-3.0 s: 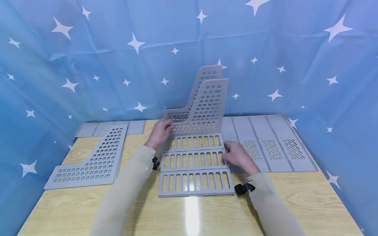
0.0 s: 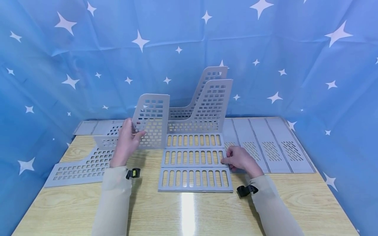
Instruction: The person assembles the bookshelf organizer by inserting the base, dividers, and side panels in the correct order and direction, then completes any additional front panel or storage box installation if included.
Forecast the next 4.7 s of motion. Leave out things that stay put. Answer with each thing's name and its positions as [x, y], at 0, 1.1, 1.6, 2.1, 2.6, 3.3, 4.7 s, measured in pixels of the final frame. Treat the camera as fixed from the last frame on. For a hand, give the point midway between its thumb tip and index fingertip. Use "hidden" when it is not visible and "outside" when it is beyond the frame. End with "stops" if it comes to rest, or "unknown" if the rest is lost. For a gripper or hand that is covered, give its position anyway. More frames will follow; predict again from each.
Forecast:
gray L-shaped perforated divider: [145, 129] [141, 130] [142, 130] [151, 130] [170, 130] [175, 129] [210, 129]
left hand: [146, 128] [145, 131] [144, 134] [154, 134] [170, 134] [150, 139] [176, 138]

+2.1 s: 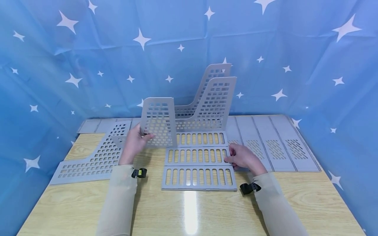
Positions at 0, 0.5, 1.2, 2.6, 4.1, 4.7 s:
gray L-shaped perforated divider: [154, 129] [172, 129] [178, 129] [217, 130] [217, 116] [217, 116]
gray L-shaped perforated divider: [104, 159] [104, 159] [104, 159] [104, 159] [104, 153] [127, 139]
left hand: [157, 133] [173, 133] [153, 138] [179, 136] [104, 152] [122, 143]

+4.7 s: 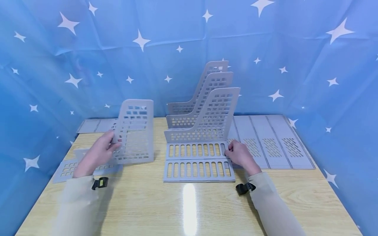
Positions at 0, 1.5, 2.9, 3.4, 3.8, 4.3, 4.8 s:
gray slotted back panel: [197, 151] [198, 151] [194, 164] stops
gray L-shaped perforated divider: [128, 140] [160, 142] [191, 141] [208, 142] stops
gray L-shaped perforated divider: [70, 170] [70, 170] [70, 170] [70, 170] [70, 170] [105, 154] [113, 156]
left hand: [123, 143] [160, 145] [166, 154] [177, 154] [157, 147] [113, 155] [115, 154]
right hand: [233, 151] [232, 156] [229, 157] [229, 156] [231, 161] [231, 164] [231, 164]

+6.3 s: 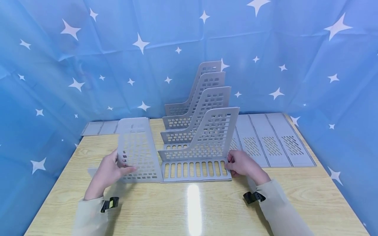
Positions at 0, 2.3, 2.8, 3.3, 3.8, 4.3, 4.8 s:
gray slotted back panel: [196, 167] hidden [177, 148] [177, 148] [177, 148] [177, 160] [174, 154]
gray L-shaped perforated divider: [194, 90] [194, 90] [194, 90] [194, 90] [193, 91] [194, 90] [203, 88]
gray L-shaped perforated divider: [195, 107] [195, 107] [195, 107] [195, 107] [193, 108] [195, 106] [202, 105]
gray L-shaped perforated divider: [209, 141] [209, 141] [209, 141] [209, 141] [202, 138] [207, 137] [209, 141]
gray L-shaped perforated divider: [135, 161] [213, 166] [211, 165] [211, 166] [210, 166] [214, 161] [219, 165]
left hand: [139, 162] [206, 176] [200, 174] [164, 153] [169, 159] [163, 149] [160, 131]

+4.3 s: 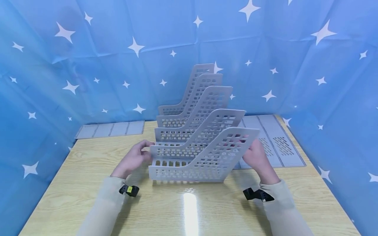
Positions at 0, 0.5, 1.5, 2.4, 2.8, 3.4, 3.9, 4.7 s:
gray slotted back panel: [172, 161] [169, 155] [124, 120] [128, 118] [125, 115] stops
gray L-shaped perforated divider: [189, 92] [198, 91] [162, 102] [167, 104] [164, 104] stops
gray L-shaped perforated divider: [190, 108] [197, 107] [161, 114] [165, 117] [162, 116] stops
gray L-shaped perforated divider: [194, 121] [198, 123] [160, 130] [163, 133] [160, 132] stops
gray L-shaped perforated divider: [202, 138] [202, 140] [157, 150] [161, 152] [158, 150] stops
gray L-shaped perforated divider: [209, 162] [214, 166] [154, 175] [157, 176] [155, 173] stops
gray grooved base panel with vents: [259, 140] [259, 140] [259, 140] [250, 140] [252, 143] [255, 151] [258, 151] [250, 152]
left hand: [159, 150] [156, 132] [127, 113] [134, 124] [129, 126] stops
right hand: [238, 137] [260, 128] [227, 145] [241, 158] [242, 163] [241, 162] [243, 159] [234, 150]

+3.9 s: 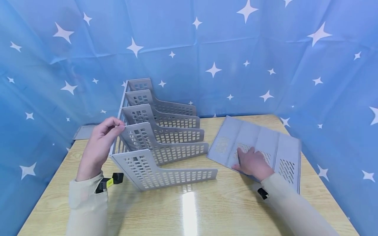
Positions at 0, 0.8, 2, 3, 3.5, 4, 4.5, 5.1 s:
gray L-shaped perforated divider: [160, 105] [161, 105] [169, 104] stops
gray L-shaped perforated divider: [152, 174] [153, 173] [145, 173] [146, 170] [149, 171] [145, 172] stops
gray grooved base panel with vents: [255, 149] [247, 151] [242, 147] stops
left hand: [127, 126] [129, 126] [126, 121] [129, 140] [138, 140] [203, 175] [199, 177] [203, 174]
right hand: [240, 158] [231, 149] [228, 149] [219, 184] [221, 185] [236, 173] [236, 172] [234, 170]

